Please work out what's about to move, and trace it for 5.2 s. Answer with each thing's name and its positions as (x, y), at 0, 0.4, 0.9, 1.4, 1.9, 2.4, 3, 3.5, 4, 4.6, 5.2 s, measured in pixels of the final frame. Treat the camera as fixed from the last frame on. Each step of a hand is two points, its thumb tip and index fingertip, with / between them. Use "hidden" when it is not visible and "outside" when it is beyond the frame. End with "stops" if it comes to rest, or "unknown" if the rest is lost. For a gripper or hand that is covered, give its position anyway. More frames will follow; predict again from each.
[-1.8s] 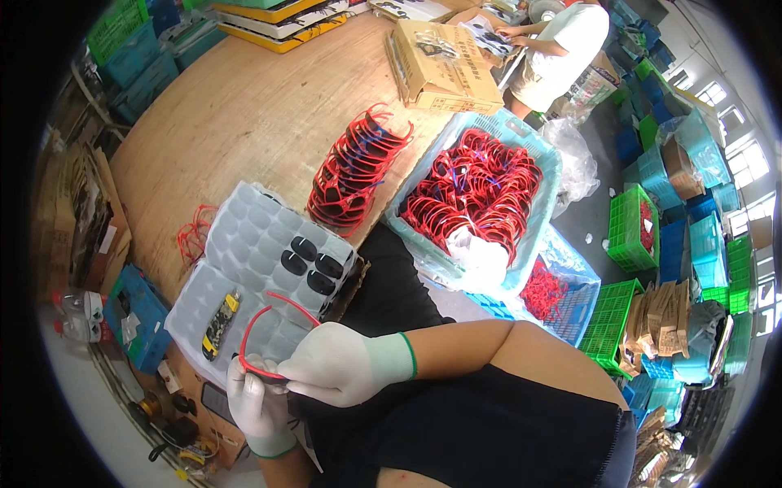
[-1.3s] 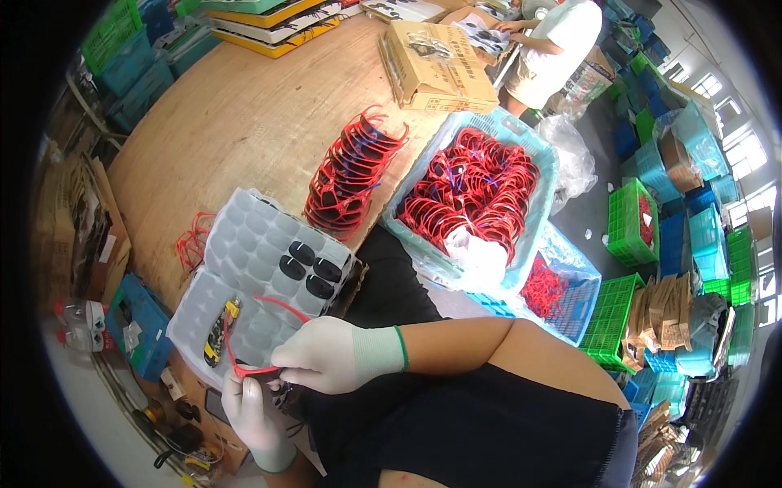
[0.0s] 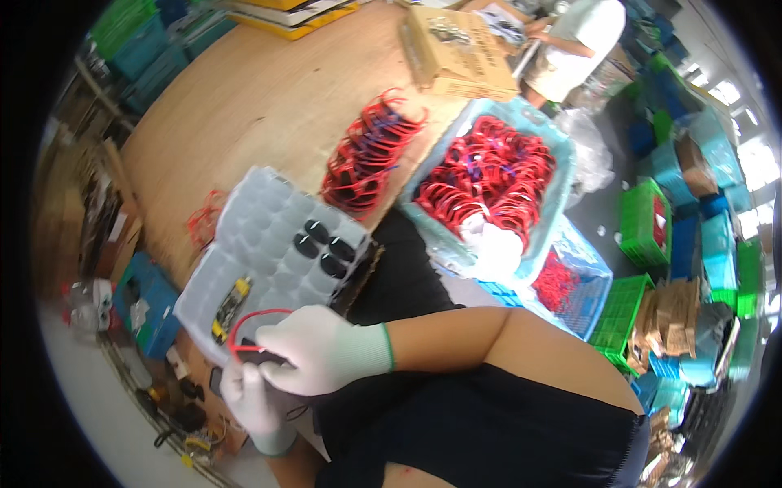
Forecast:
red and blue sunglasses: (254, 345) (268, 344) (294, 308) (378, 108) (402, 124) (392, 116) stops
red and blue glasses frame: (203, 226) (203, 226) (203, 226) (203, 226) (203, 226) (210, 233) (171, 258) (256, 333) (270, 326) (286, 320) (283, 334)
dark sunglass lens: (305, 246) (305, 246) (305, 246) (305, 246) (305, 246) (305, 246) (307, 249) (285, 339) (260, 314) (271, 301) (292, 335)
left hand: (247, 364)/(262, 348) (257, 362)/(268, 338) (279, 325)/(291, 318) (272, 288)/(277, 277) (193, 243)/(194, 249) (202, 248)/(196, 250) (164, 258)/(161, 248) (278, 350)/(268, 332) (255, 340)/(243, 316) (262, 319)/(260, 310) (296, 358)/(304, 348)
right hand: (270, 368)/(278, 352) (284, 364)/(280, 348) (298, 329)/(312, 318) (354, 157)/(366, 156) (397, 116)/(396, 116) (398, 110)/(403, 114) (326, 239)/(323, 226) (295, 335)/(280, 321) (268, 317)/(259, 304) (283, 291)/(277, 286) (280, 317)/(295, 335)

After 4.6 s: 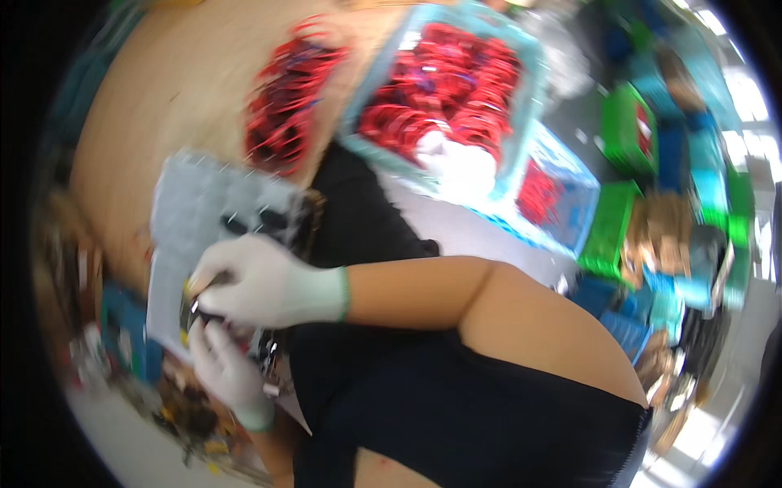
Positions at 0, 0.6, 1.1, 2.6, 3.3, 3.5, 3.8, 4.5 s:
red and blue glasses frame: (226, 320) (227, 337) (230, 347) (225, 330) (231, 306) (232, 298) (231, 343) (210, 346)
dark sunglass lens: (203, 306) (233, 338) (232, 346) (228, 375) (233, 354) (235, 348) (243, 357) hidden
dark sunglass lens: (218, 343) (218, 343) (218, 343) (218, 343) (218, 343) (218, 343) (217, 341) (201, 360)
left hand: (209, 320)/(207, 307) (246, 360)/(252, 345) (231, 370)/(245, 354) (239, 364)/(241, 376) (260, 352)/(235, 366) (241, 353)/(222, 366) (231, 332)/(212, 334) (191, 354)/(191, 329)
right hand: (207, 295)/(203, 288) (213, 325)/(237, 336) (223, 333)/(248, 346) (262, 375)/(194, 327) (261, 351)/(196, 300) (259, 352)/(203, 291) (263, 357)/(207, 344) (231, 364)/(228, 351)

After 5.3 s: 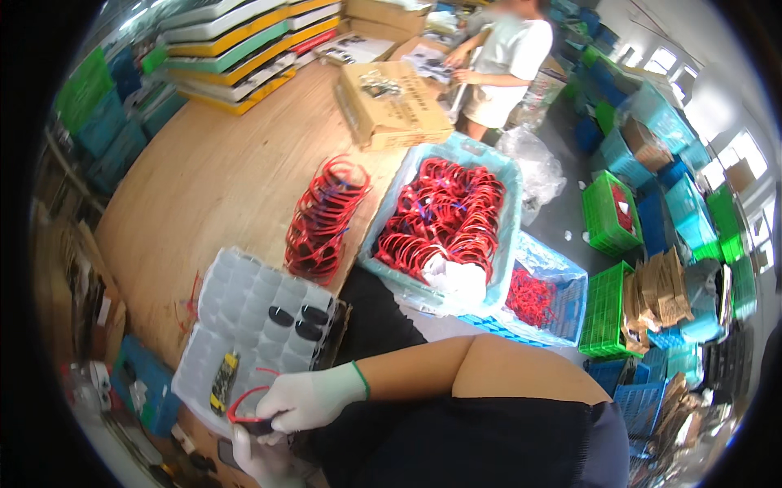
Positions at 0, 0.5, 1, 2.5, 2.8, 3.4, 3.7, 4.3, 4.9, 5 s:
red and blue glasses frame: (254, 418) (261, 421) (264, 423) (274, 412) (277, 412) (267, 418) (272, 430) (252, 429) (251, 416) (251, 415)
dark sunglass lens: (255, 426) (258, 429) (261, 432) (270, 421) (275, 421) (251, 420) (258, 436) (248, 436) (248, 422) (248, 422)
left hand: (233, 426)/(247, 405) (241, 429)/(256, 419) (247, 438)/(256, 423) (263, 422)/(271, 416) (265, 422)/(273, 418) (270, 431)/(275, 431) (280, 446)/(278, 437) (251, 446)/(259, 435) (247, 434)/(256, 412) (245, 433)/(249, 407)
right hand: (280, 426)/(276, 431) (281, 425)/(272, 425) (284, 432)/(285, 429) (293, 414)/(292, 417) (299, 423)/(294, 419) (278, 426)/(279, 422) (283, 443)/(284, 440) (275, 436)/(279, 428) (274, 428)/(278, 420) (273, 426)/(277, 418)

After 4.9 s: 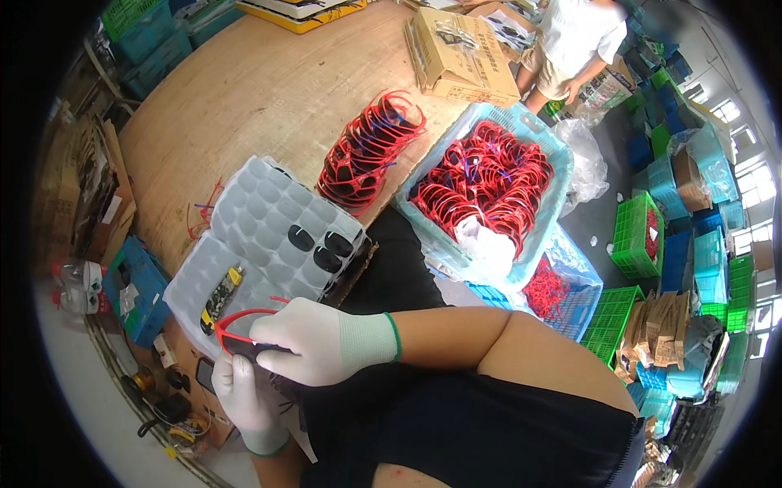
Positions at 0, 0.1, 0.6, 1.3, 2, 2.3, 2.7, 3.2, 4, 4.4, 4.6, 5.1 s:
red and blue glasses frame: (244, 340) (244, 339) (248, 344) (246, 352) (271, 333) (260, 339) (262, 357) (256, 361) (271, 369) (273, 364) (274, 366) (276, 359)
dark sunglass lens: (240, 348) (239, 347) (246, 350) (246, 360) (262, 340) (262, 335) (249, 354) (244, 373) (266, 381) (267, 358) (268, 360) (271, 352)
left hand: (234, 360)/(250, 337) (232, 358)/(244, 329) (215, 342)/(238, 316) (209, 353)/(234, 319) (221, 334)/(272, 331) (271, 340)/(288, 340) (270, 334)/(276, 336) (259, 338)/(265, 330) (278, 348)/(271, 340) (279, 359)/(269, 342) (282, 356)/(271, 339) (262, 352)/(255, 332)
right hand: (267, 360)/(274, 350) (267, 357)/(273, 348) (270, 359)/(277, 351) (273, 370)/(269, 359) (287, 329)/(278, 322) (275, 327)/(257, 317) (276, 334)/(280, 326) (267, 340)/(275, 330) (277, 348)/(273, 336) (281, 355)/(279, 343) (286, 353)/(280, 340) (276, 349)/(273, 336)

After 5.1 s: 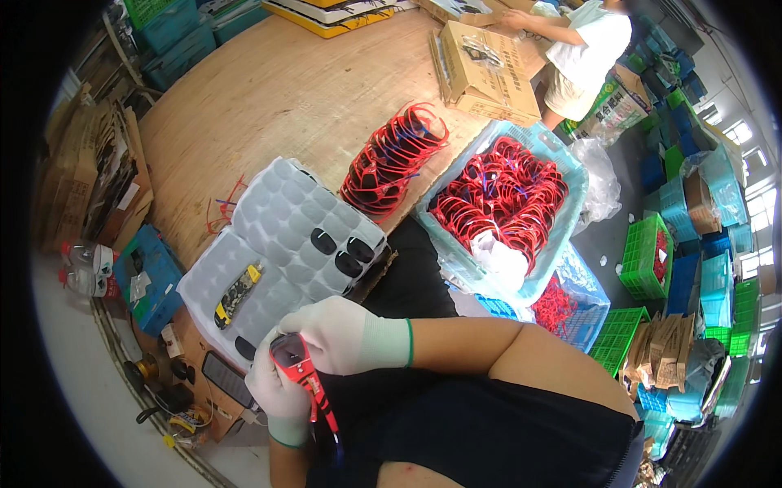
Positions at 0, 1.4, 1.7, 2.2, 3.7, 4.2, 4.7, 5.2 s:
red and blue glasses frame: (293, 356) (276, 347) (276, 347) (277, 342) (270, 346) (272, 355) (288, 350) (316, 305)
dark sunglass lens: (288, 349) (268, 355) (270, 355) (267, 349) (262, 352) (267, 355) (272, 357) (290, 321)
left hand: (278, 348)/(272, 328) (241, 356)/(279, 333) (252, 356)/(274, 328) (240, 351)/(264, 314) (262, 360)/(276, 349) (262, 364)/(272, 354) (253, 360)/(267, 345) (266, 320)/(280, 315)
right hand: (296, 346)/(293, 333) (299, 361)/(299, 366) (299, 356)/(302, 363) (296, 352)/(304, 351) (286, 368)/(294, 360) (286, 367)/(299, 360) (297, 355)/(309, 358) (315, 329)/(317, 324)

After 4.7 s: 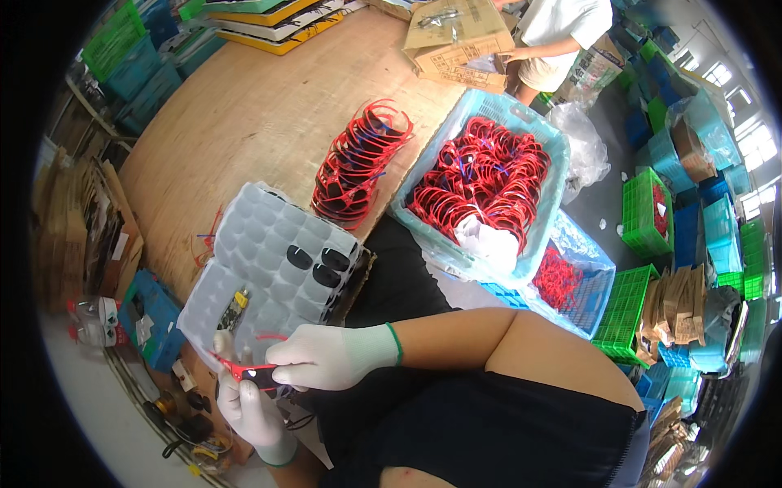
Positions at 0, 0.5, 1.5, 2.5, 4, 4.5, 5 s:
red and blue glasses frame: (263, 371) (278, 333) (382, 109) stops
dark sunglass lens: (260, 378) (269, 342) hidden hidden hidden hidden hidden
tangled red and blue glasses frames: (208, 240) (208, 240) (211, 250) (223, 236) (209, 292) (229, 315) (241, 334)
left hand: (244, 384)/(256, 368) (246, 345)/(262, 337) (210, 257)/(211, 261) (222, 269)/(236, 281) (176, 288)/(197, 305) (244, 315)/(245, 320) (273, 335)/(264, 349)
right hand: (280, 373)/(294, 375) (292, 347)/(296, 341) (384, 120)/(390, 119) (264, 260)/(256, 198) (248, 273)/(263, 265) (262, 297)/(239, 276) (249, 304)/(261, 294)

